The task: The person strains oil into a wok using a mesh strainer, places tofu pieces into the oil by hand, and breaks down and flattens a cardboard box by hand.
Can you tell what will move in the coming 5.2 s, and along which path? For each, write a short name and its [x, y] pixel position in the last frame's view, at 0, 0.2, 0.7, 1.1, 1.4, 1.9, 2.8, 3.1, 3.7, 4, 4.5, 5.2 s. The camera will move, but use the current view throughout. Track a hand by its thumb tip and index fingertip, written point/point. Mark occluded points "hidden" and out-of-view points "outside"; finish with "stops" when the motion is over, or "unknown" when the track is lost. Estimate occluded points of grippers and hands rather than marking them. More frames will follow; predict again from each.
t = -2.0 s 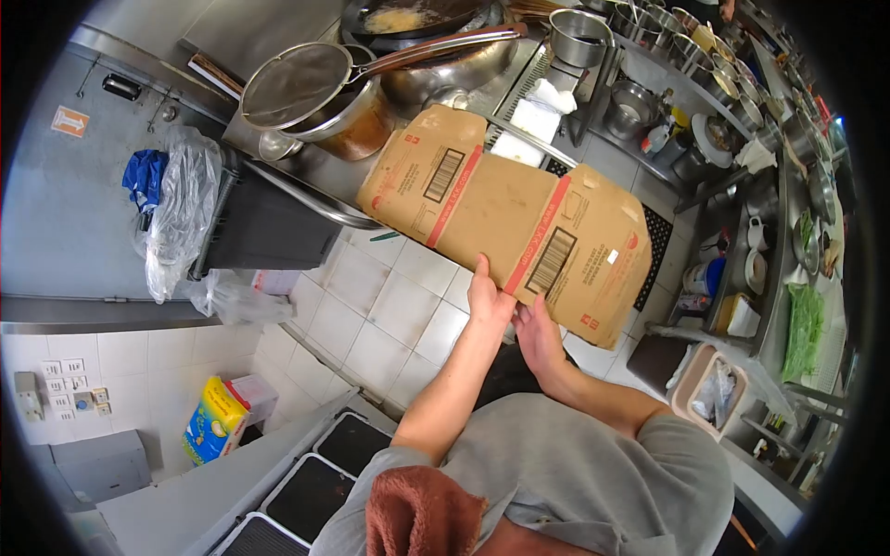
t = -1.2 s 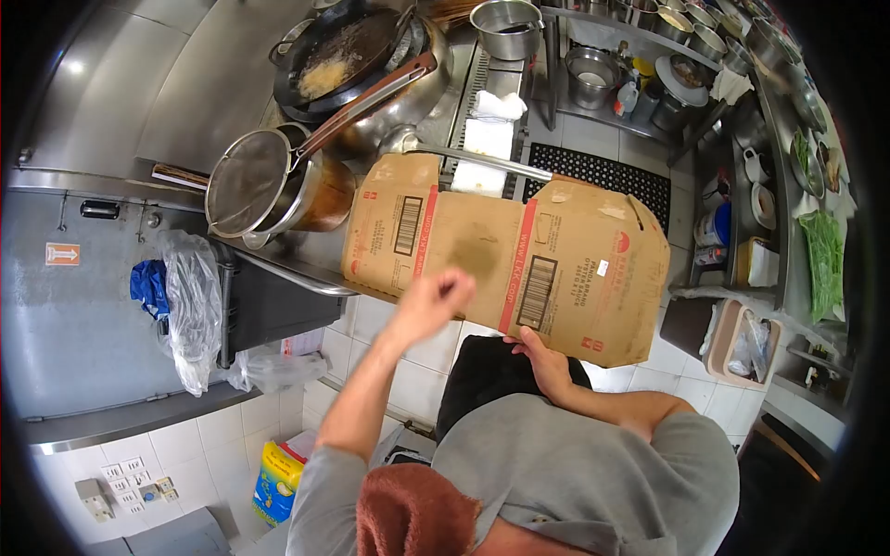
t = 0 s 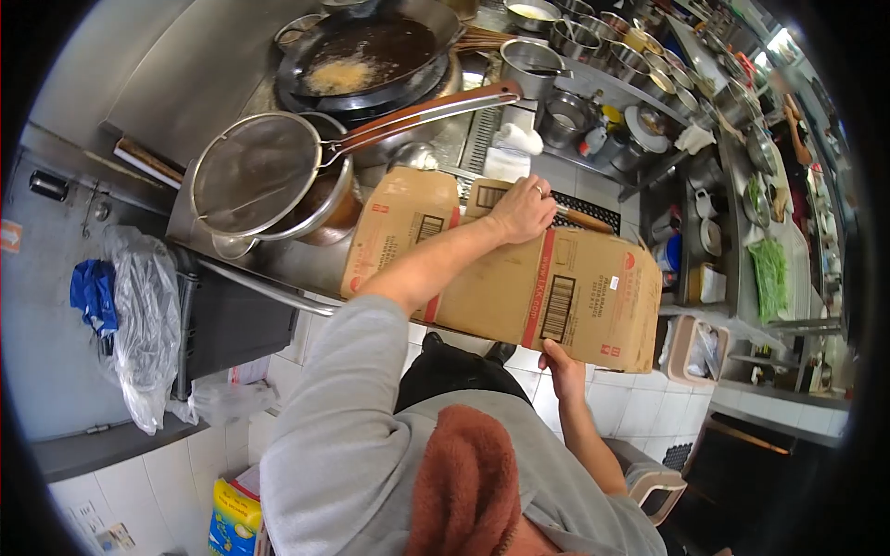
flattened brown cardboard box: [498, 278] [495, 278] [489, 272] [484, 267] [481, 265] [455, 252] [457, 261] [455, 260] [447, 249] [454, 246] [461, 248] [475, 262]
steel oil pot: [320, 208] [320, 208] [320, 208] [320, 208] [310, 211] [266, 200] stops
mesh strainer with wooden handle: [256, 174] [256, 174] [256, 174] [256, 174] [250, 173] [224, 166] [208, 164] stops
left hand: [553, 211]/[545, 208] [544, 214]/[539, 209] [403, 203]/[409, 201] [339, 186]/[353, 182] [324, 180]/[344, 172] [275, 187]/[294, 176] [326, 229]/[328, 230] [352, 217]/[324, 196] [335, 244]/[318, 225] [324, 226]/[333, 234] [380, 267]/[353, 226] [395, 266]/[344, 239]
right hand: [550, 340]/[548, 340] [548, 339]/[548, 342] [546, 333]/[545, 338] [544, 332]/[544, 332] [542, 330]/[543, 330] [511, 308]/[518, 323] [504, 322]/[504, 332] [505, 319]/[503, 318] [500, 308]/[500, 307] [515, 303]/[513, 302] [501, 305]/[501, 305] [542, 335]/[533, 332]

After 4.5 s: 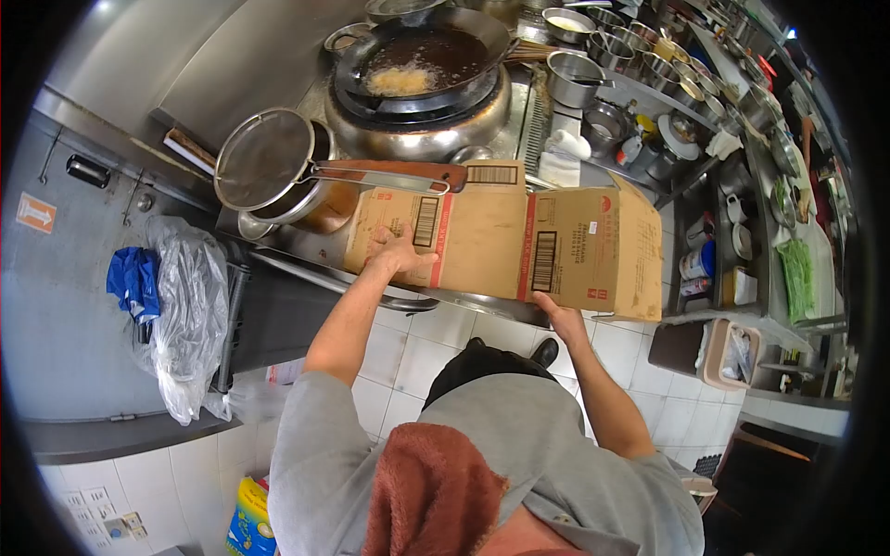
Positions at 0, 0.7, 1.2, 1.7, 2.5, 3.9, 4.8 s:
flattened brown cardboard box: [501, 242] [515, 256] [523, 256] [525, 262] [534, 261] [509, 258] [508, 253]
left hand: [424, 260]/[399, 222] [439, 259]/[390, 234] [430, 269]/[393, 222] [475, 265]/[437, 221] [472, 275]/[425, 227] unknown
right hand: [539, 295]/[539, 296] [578, 326]/[569, 323] [648, 344]/[647, 343] [637, 340]/[630, 348] [654, 347]/[664, 330] [633, 340]/[640, 310] [640, 305]/[635, 293]

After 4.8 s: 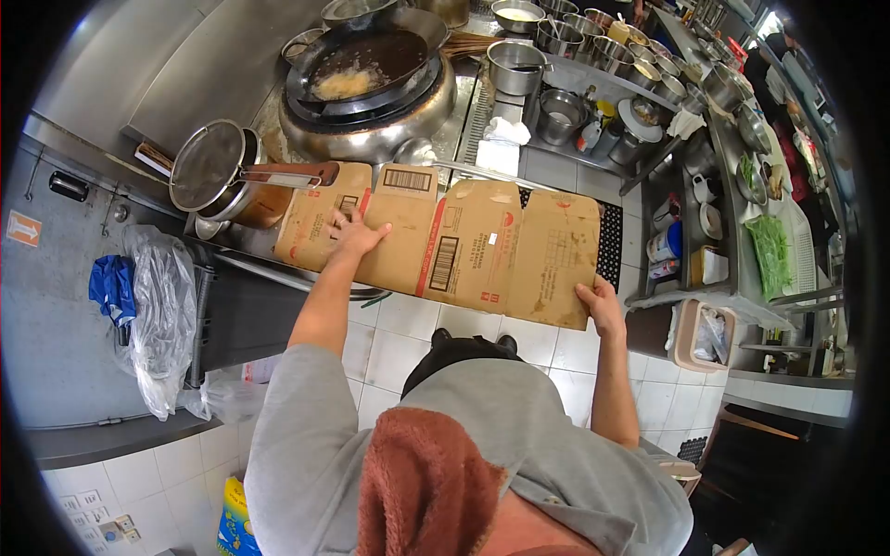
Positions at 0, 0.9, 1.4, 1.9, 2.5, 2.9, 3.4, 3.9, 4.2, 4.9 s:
flattened brown cardboard box: [438, 239] [421, 230] [414, 225] [406, 211] [430, 212] [412, 227] [418, 234] [417, 235] [418, 225] [396, 233]
steel oil pot: [250, 197] [250, 197] [249, 200] [243, 203] [255, 218] [260, 209] stops
mesh strainer with wooden handle: [209, 164] [209, 164] [210, 166] [203, 165] [210, 184] stops
left hand: [392, 229]/[348, 208] [404, 252]/[371, 213] [390, 249]/[369, 215] [388, 220]/[357, 210] [371, 210]/[348, 213] [377, 233]/[352, 208] [424, 251]/[398, 213] [438, 243]/[406, 216] [431, 225]/[403, 208] [409, 258]/[374, 218]
right hand: [578, 285]/[573, 273] [297, 250]/[295, 252] [241, 198]/[247, 192] [234, 181]/[240, 181] [256, 196]/[261, 198] [329, 257]/[335, 255] [564, 268]/[560, 267] [538, 291]/[531, 292] [535, 290]/[535, 276] [514, 285]/[515, 268]

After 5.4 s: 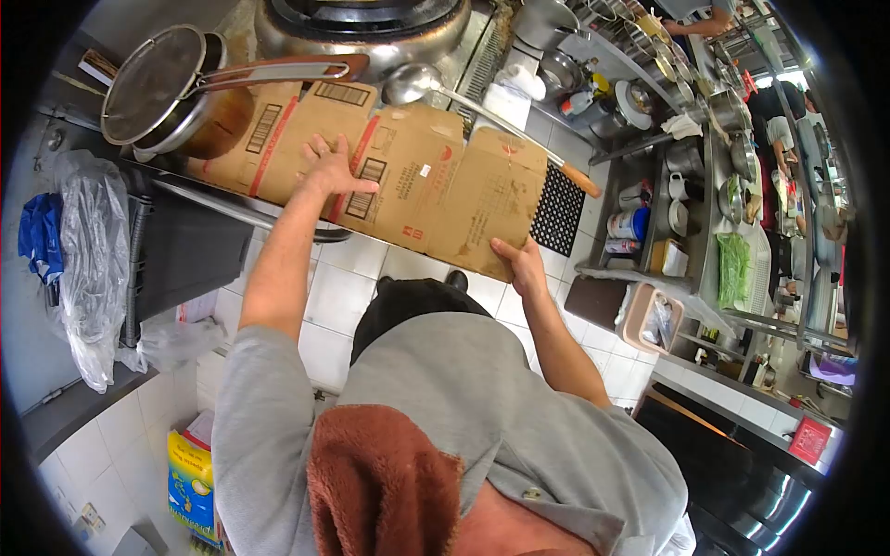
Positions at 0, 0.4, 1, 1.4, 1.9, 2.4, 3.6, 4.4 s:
flattened brown cardboard box: [362, 164] [363, 168] [381, 171] [380, 167] [363, 168] [349, 158] [381, 157] [370, 157]
left hand: [373, 192]/[338, 136] [373, 193]/[340, 137] [433, 240]/[381, 187] [458, 226]/[386, 191] [457, 226]/[397, 170] [436, 214]/[376, 168] [493, 222]/[460, 183] [478, 220]/[457, 192]
right hand: [494, 241]/[497, 225] [510, 239]/[520, 228] [508, 227]/[516, 177] [517, 229]/[522, 197] [501, 237]/[500, 219] [485, 229]/[487, 203] [506, 173]/[511, 164] [543, 170]/[545, 156]

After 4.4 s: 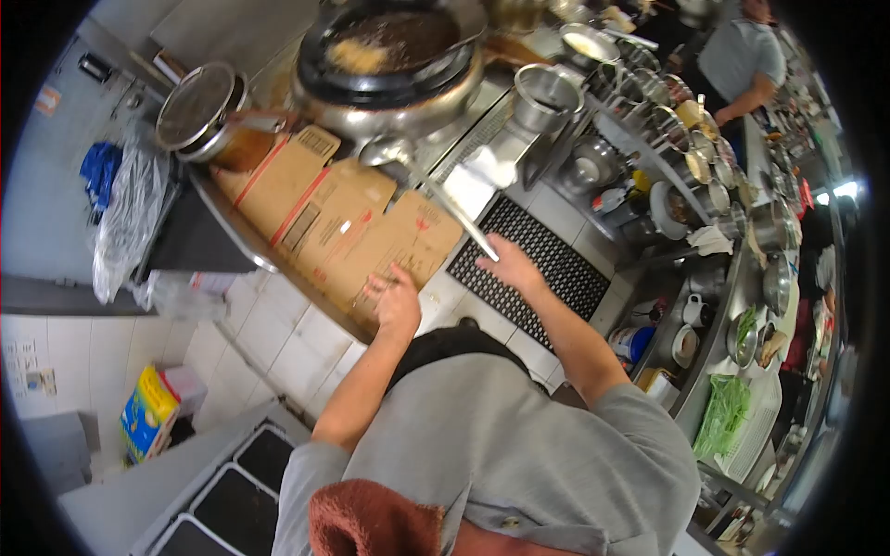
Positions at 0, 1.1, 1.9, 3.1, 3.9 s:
long steel ladle with wooden handle: [452, 208] [532, 169] stops
folded white cloth: [470, 186] [470, 186] [470, 186] [429, 235] [392, 217]
left hand: [402, 296]/[389, 265] [402, 297]/[387, 265] [404, 301]/[389, 259] [399, 270]/[401, 214] [411, 279]/[400, 211]
right hand: [480, 263]/[489, 249] [551, 222]/[563, 198] [462, 222]/[457, 189] [414, 216]/[415, 216] [405, 215]/[404, 212]

